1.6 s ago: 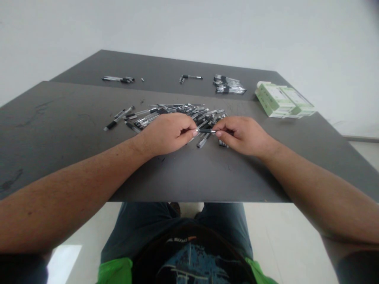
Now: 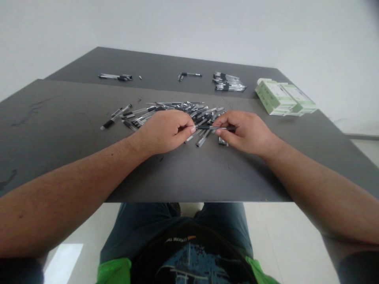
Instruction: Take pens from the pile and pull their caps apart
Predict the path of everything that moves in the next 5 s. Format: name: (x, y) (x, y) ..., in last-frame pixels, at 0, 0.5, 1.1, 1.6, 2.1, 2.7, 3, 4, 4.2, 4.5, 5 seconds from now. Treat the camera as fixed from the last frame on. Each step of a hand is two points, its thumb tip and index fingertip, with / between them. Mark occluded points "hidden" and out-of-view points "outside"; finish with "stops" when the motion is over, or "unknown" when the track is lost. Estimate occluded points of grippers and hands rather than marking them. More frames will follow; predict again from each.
clear pen with black grip: (215, 128) (215, 129) (215, 127) (215, 128) (215, 128) (228, 108) (233, 111) (223, 118) (227, 110) (236, 114) (250, 122)
right hand: (218, 132)/(213, 130) (217, 131)/(213, 130) (219, 128)/(214, 130) (218, 129)/(215, 131) (217, 131)/(214, 131) (227, 114)/(228, 113) (227, 116)/(228, 119) (217, 126)/(217, 124) (222, 112)/(222, 109) (233, 114)/(232, 116) (246, 123)/(248, 124)

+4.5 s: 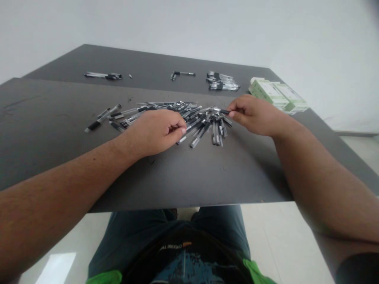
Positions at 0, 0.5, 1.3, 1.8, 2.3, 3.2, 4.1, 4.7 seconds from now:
clear pen with black grip: (231, 113) (245, 121) hidden hidden hidden hidden hidden hidden
clear pen cap with black clip: hidden hidden hidden hidden hidden (207, 123) (206, 136) (214, 123)
left hand: (182, 130)/(182, 132) (181, 131)/(182, 133) (182, 132)/(183, 134) (183, 132)/(183, 135) (183, 133)/(184, 135) (185, 134)/(186, 136) (198, 140)/(197, 133) (194, 137)/(197, 121)
right hand: (228, 113)/(227, 116) (241, 122)/(243, 123) (208, 134)/(205, 122) (208, 134)/(202, 125) (209, 132)/(202, 119) (204, 125)/(204, 123) (198, 137)/(196, 137) (211, 131)/(195, 118)

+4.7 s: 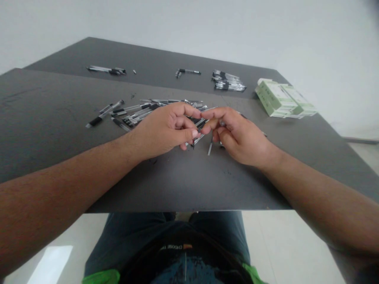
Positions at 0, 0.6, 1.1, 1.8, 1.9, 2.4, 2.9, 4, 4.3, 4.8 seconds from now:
clear pen cap with black clip: (221, 124) (215, 130) (212, 131) (207, 130) (206, 130) (206, 134) (206, 135) (207, 135) (209, 136) (208, 139)
left hand: (199, 138)/(203, 121) (199, 139)/(201, 128) (199, 138)/(200, 128) (199, 136)/(200, 129) (200, 135)/(201, 129) (200, 134)/(200, 132) (201, 135)/(202, 132) (198, 136)/(207, 134) (201, 137)/(211, 137) (200, 138)/(212, 143)
right hand: (217, 132)/(200, 118) (211, 131)/(198, 124) (210, 133)/(199, 119) (207, 134)/(207, 135) (206, 136)/(207, 135) (203, 140)/(208, 138) (204, 141)/(209, 139) (203, 141)/(211, 139) (203, 142)/(214, 139) (206, 145)/(212, 137)

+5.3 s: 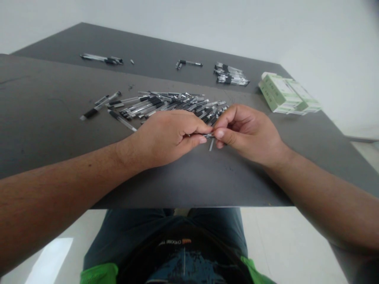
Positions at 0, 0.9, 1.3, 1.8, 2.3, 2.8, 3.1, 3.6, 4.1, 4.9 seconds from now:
clear pen cap with black clip: (210, 136) (209, 128) (210, 133) (210, 136) (211, 136) (214, 136) (213, 136) (213, 134) (212, 137) (210, 139)
left hand: (202, 139)/(212, 139) (198, 128)/(209, 128) (201, 133)/(211, 136) (201, 134)/(209, 140) (202, 137)/(208, 138) (204, 138)/(209, 140) (202, 133)/(210, 138) (202, 135)/(213, 137) (199, 138)/(208, 140) (202, 142)/(205, 142)
right hand: (214, 139)/(219, 134) (207, 137)/(215, 136) (210, 144)/(224, 145) (210, 145)/(223, 146) (212, 143)/(224, 146) (213, 144)/(225, 146) (213, 145)/(225, 146) (215, 144)/(224, 146) (214, 144)/(223, 147) (210, 151)/(223, 150)

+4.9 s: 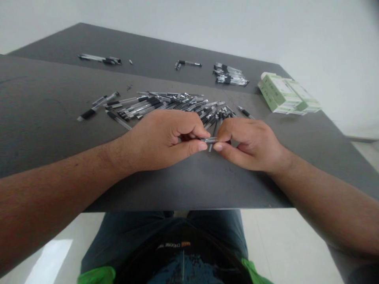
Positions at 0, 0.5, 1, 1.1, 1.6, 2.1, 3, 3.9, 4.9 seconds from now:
clear pen cap with black clip: (210, 140) (199, 144) (213, 136) (213, 137) (211, 142) (211, 143) (210, 144) (211, 138) (207, 142)
left hand: (201, 143)/(204, 143) (202, 145)/(199, 144) (201, 140)/(211, 137) (202, 139)/(212, 140) (200, 143)/(202, 144) (198, 143)/(200, 147) (205, 145)/(199, 148) (201, 135)/(206, 135) (199, 141)/(201, 139)
right hand: (209, 153)/(222, 152) (212, 149)/(216, 154) (224, 141)/(225, 148) (224, 141)/(225, 147) (212, 151)/(223, 152) (212, 154)/(226, 153) (211, 155)/(227, 156) (207, 151)/(208, 145) (206, 153)/(213, 148)

